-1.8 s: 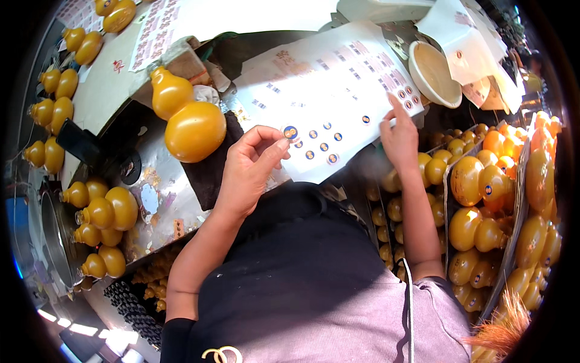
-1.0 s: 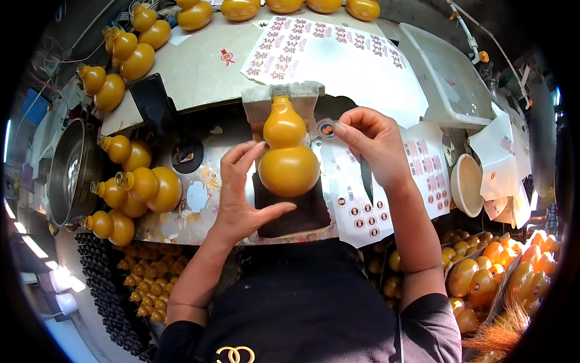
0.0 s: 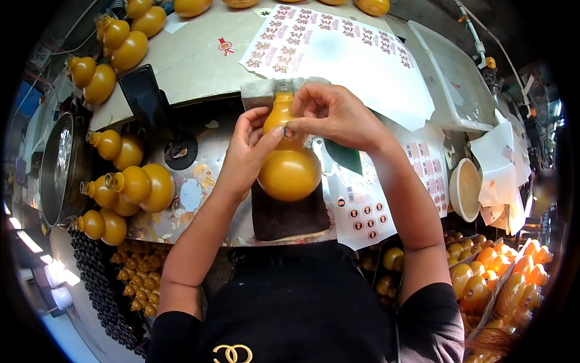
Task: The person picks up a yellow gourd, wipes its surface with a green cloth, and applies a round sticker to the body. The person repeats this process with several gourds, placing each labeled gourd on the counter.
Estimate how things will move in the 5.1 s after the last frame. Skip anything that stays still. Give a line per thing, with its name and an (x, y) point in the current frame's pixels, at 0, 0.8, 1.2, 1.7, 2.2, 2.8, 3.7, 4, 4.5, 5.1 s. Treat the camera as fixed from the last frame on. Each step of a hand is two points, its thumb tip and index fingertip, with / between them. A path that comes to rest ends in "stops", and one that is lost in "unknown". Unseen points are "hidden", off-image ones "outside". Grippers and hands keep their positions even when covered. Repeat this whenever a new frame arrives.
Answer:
round blue sticker: (289, 132) (289, 127) (287, 128) (288, 128) (286, 131) (288, 130) (288, 130) (289, 132) (291, 130) (275, 128)
flat green scraper: (344, 157) (335, 179) (335, 181) (335, 174) (333, 177) (336, 179) (335, 175) (336, 169) (331, 174) (335, 176)
left hand: (278, 128)/(267, 110) (284, 125)/(277, 110) (281, 125)/(278, 110) (279, 116)/(282, 111) (275, 121)/(281, 112) (277, 125)/(280, 112) (268, 114)/(285, 112) (280, 119)/(288, 114) (285, 111)/(287, 113) (257, 107)/(286, 112)
right hand: (294, 123)/(297, 117) (294, 128)/(295, 129) (292, 129)/(294, 130) (294, 122)/(293, 127) (294, 125)/(292, 125) (295, 138)/(293, 125) (300, 120)/(294, 123) (286, 120)/(296, 127) (292, 113)/(301, 129) (302, 109)/(299, 132)

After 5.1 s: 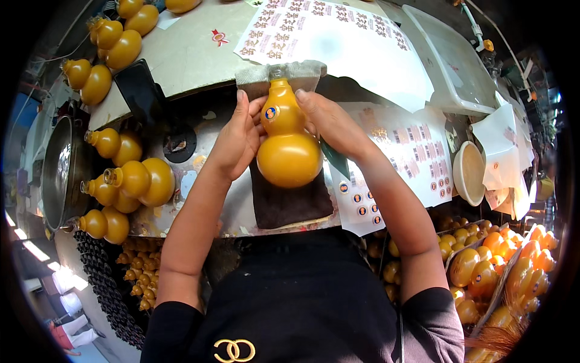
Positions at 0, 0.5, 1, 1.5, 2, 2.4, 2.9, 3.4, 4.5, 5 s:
round blue sticker: (271, 113) (285, 112) (285, 120) (283, 113) (284, 115) (286, 116) (285, 116) (284, 116) stops
left hand: (251, 92)/(281, 97) (295, 116)/(283, 101) (277, 114)/(278, 102) (270, 106)/(281, 100) (279, 112)/(279, 100) (276, 109)/(281, 100) (278, 109)/(280, 100) (279, 113)/(278, 100) (265, 98)/(281, 98) (270, 101)/(281, 101)
right hand: (298, 92)/(296, 116) (302, 96)/(287, 109) (292, 112)/(288, 115) (289, 106)/(287, 111) (289, 113)/(288, 110) (294, 108)/(286, 111) (290, 109)/(287, 109) (295, 103)/(294, 118) (304, 101)/(295, 119) (290, 108)/(293, 117)

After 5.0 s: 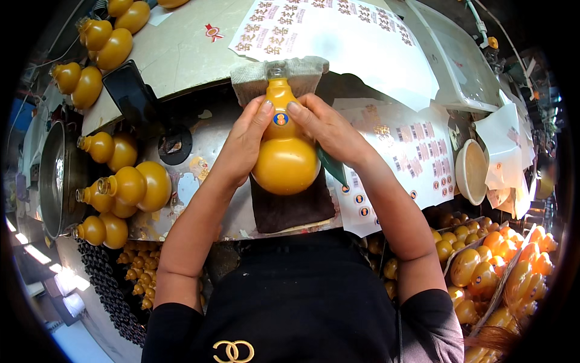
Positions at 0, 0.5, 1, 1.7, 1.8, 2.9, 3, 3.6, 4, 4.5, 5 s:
flat green scraper: (333, 167) (332, 167) (337, 130) (287, 117) (288, 134) (299, 147) (305, 142) (321, 109) (294, 84) (323, 134) (414, 85)
left hand: (269, 101)/(280, 99) (270, 109)/(277, 98) (290, 125)/(280, 97) (267, 128)/(277, 96) (261, 126)/(277, 96) (275, 111)/(278, 92) (282, 117)/(277, 92) (278, 126)/(273, 95) (278, 129)/(274, 94) (258, 130)/(255, 98) (284, 190)/(248, 132)
right hand: (290, 108)/(293, 116) (290, 112)/(290, 112) (371, 95)/(335, 108) (309, 124)/(299, 115) (309, 141)/(298, 133) (307, 148)/(298, 143) (309, 146)/(305, 136) (319, 112)/(326, 95) (296, 83)/(289, 62) (329, 146)/(320, 130) (417, 56)/(407, 45)

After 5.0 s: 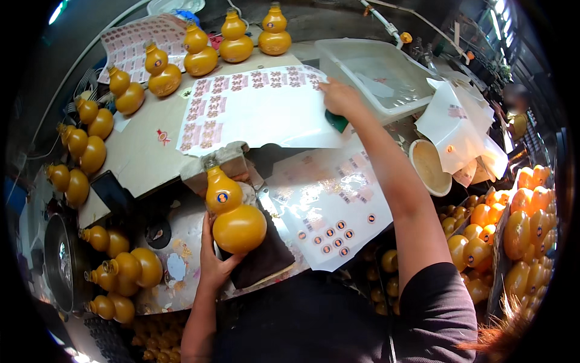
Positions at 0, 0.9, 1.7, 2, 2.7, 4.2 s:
round blue sticker: (223, 198) (215, 208) (217, 195) (222, 191) stops
flat green scraper: (337, 120) (345, 123) (332, 151) (345, 170) (338, 218) (296, 249)
clear decal with lettering: (317, 83) (311, 94) (309, 127) (317, 126) (305, 172) (239, 224)
left hand: (247, 252)/(207, 214) (247, 251)/(204, 221) (242, 248)/(198, 214) (244, 250)/(201, 212) (249, 251)/(205, 211) (230, 242)/(214, 210)
right hand: (329, 94)/(319, 87) (315, 93)/(311, 90) (317, 121)/(320, 128) (331, 142)/(333, 145) (317, 179)/(308, 180) (253, 231)/(255, 204)

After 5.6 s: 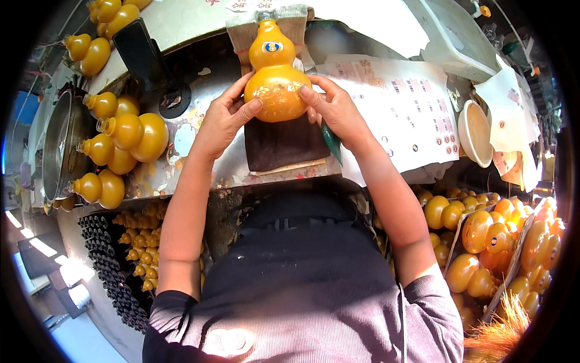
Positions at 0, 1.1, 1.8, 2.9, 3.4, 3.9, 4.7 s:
flat green scraper: (332, 142) (331, 134) (313, 119) (303, 125) (265, 127) (326, 112) (331, 128)
left hand: (262, 100)/(254, 74) (259, 103)/(255, 76) (267, 89)/(261, 67) (266, 88)/(260, 65) (262, 87)/(261, 67) (245, 80)/(242, 64) (247, 81)/(255, 73)
right hand: (300, 90)/(300, 84) (322, 82)/(311, 87) (309, 119)/(324, 108) (303, 132)/(302, 118) (278, 143)/(261, 133) (344, 95)/(332, 104) (302, 77)/(294, 89)

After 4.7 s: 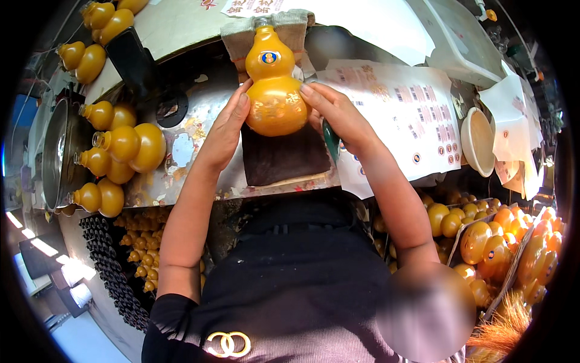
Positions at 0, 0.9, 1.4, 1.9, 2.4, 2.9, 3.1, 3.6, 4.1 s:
flat green scraper: (331, 142) (325, 147) (330, 145) (333, 145) (330, 146) (331, 146) (329, 144) (323, 120) (324, 119)
left hand: (244, 93)/(252, 81) (275, 93)/(261, 78) (250, 94)/(260, 83) (248, 95)/(261, 84) (266, 87)/(264, 79) (249, 94)/(262, 83) (244, 95)/(257, 84) (250, 105)/(252, 79) (246, 104)/(254, 82)
right hand: (301, 89)/(293, 99) (293, 93)/(292, 103) (301, 88)/(295, 104) (304, 87)/(296, 103) (296, 86)/(291, 102) (304, 86)/(291, 99) (306, 86)/(292, 97) (334, 103)/(325, 100) (320, 112)/(332, 117)

